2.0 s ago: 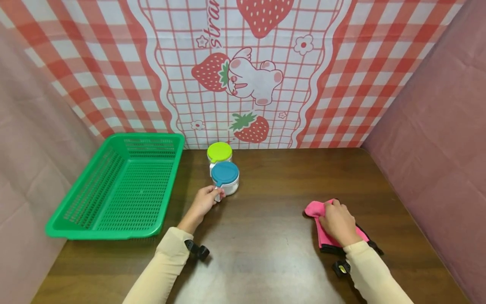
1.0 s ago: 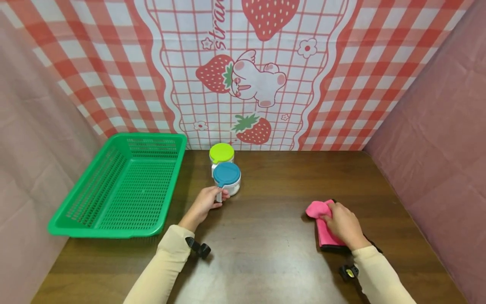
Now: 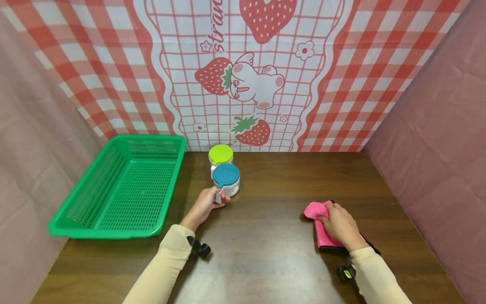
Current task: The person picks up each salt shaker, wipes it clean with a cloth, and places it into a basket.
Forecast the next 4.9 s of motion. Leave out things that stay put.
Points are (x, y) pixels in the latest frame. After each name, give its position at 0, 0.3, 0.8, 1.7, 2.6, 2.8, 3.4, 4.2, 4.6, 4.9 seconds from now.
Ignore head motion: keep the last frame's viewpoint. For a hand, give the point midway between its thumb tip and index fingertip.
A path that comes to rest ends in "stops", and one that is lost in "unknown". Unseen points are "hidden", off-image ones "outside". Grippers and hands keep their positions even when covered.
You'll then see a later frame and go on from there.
pink cloth with black edge: (325, 225) (325, 226) (323, 225) (318, 221) (313, 216) (312, 215) (309, 212) (303, 208) (298, 207) (294, 206)
right hand: (325, 213) (325, 213) (324, 213) (320, 198) (317, 195) (317, 194) (314, 190) (308, 185) (302, 185) (298, 183)

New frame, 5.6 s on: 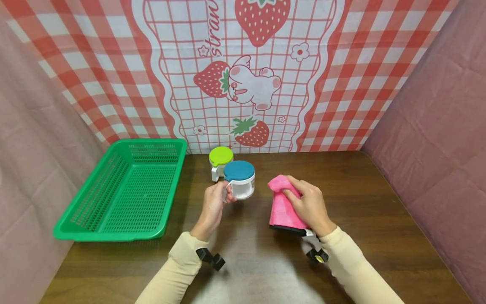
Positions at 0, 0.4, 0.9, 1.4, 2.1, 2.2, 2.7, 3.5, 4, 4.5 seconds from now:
salt shaker with blue lid: (240, 179) (241, 180) (246, 180) (250, 182) stops
pink cloth with black edge: (285, 205) (280, 206) (277, 205) (276, 206) (273, 206) (271, 207) (265, 213) (261, 227) (263, 215) (262, 216)
left hand: (234, 186) (235, 187) (239, 187) (242, 190) stops
right hand: (288, 183) (283, 184) (280, 183) (278, 183) (273, 183) (273, 182) (267, 188) (262, 202) (266, 190) (265, 192)

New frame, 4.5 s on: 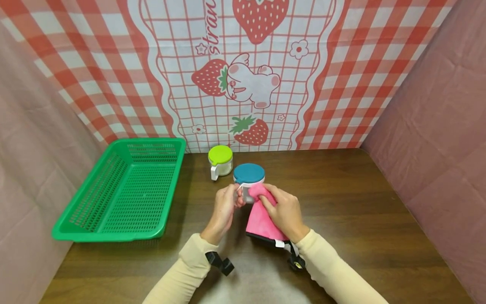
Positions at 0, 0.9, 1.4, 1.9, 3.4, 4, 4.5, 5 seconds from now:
pink cloth with black edge: (262, 215) (267, 217) (264, 214) (264, 212) (268, 207) (267, 207) (270, 208) (272, 207)
left hand: (244, 189) (239, 189) (242, 190) (244, 192) (249, 194) (240, 191) (235, 194) (233, 195)
right hand: (264, 191) (269, 193) (267, 189) (267, 187) (271, 184) (271, 182) stops

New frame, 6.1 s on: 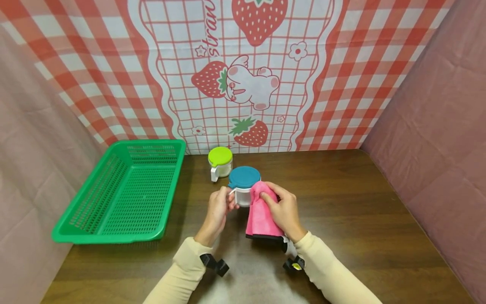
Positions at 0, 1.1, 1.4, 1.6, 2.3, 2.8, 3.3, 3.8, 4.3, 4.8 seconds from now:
salt shaker with blue lid: (244, 185) (248, 189) stops
pink cloth with black edge: (263, 213) (275, 209) (278, 210) (278, 211) (274, 214) (271, 213) (273, 213) (275, 214) (275, 210) (278, 207)
right hand: (266, 188) (275, 184) (277, 184) (277, 184) (278, 187) (278, 187) (278, 187) (279, 187) (278, 184) (276, 181)

